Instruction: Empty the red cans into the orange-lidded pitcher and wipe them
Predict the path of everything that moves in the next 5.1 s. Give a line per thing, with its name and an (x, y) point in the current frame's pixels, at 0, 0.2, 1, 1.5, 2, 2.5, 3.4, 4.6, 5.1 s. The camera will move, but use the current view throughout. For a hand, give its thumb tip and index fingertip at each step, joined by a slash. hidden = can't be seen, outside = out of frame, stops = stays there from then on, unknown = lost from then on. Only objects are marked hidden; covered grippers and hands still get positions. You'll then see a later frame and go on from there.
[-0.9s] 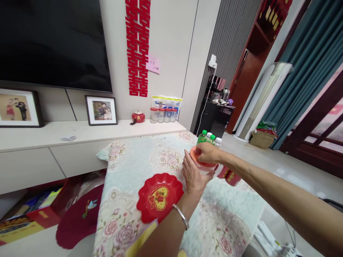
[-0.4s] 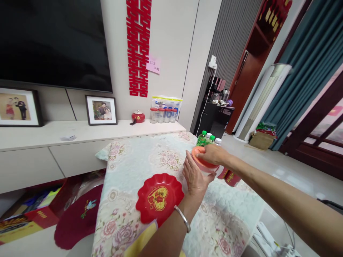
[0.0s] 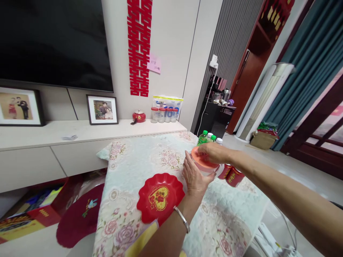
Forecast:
clear plastic pitcher: (202, 173) (201, 173) (204, 177) (205, 176) (203, 175) (202, 172) (173, 162) (165, 181) (164, 184)
orange pitcher lid: (204, 158) (203, 158) (211, 161) (210, 163) (207, 161) (226, 146) (215, 198) (203, 192) (205, 194)
left hand: (211, 172)/(185, 151) (210, 172)/(184, 151) (218, 175)/(195, 154) (219, 176)/(193, 155) (215, 177)/(192, 156) (211, 178)/(189, 157) (188, 160)/(159, 141) (175, 183)/(150, 163) (174, 188)/(148, 166)
right hand: (199, 162)/(198, 157) (198, 160)/(198, 156) (204, 160)/(207, 157) (207, 164)/(207, 160) (214, 166)/(208, 161) (225, 147)/(218, 140) (215, 198)/(208, 188) (206, 193)/(204, 194) (236, 183)/(238, 181)

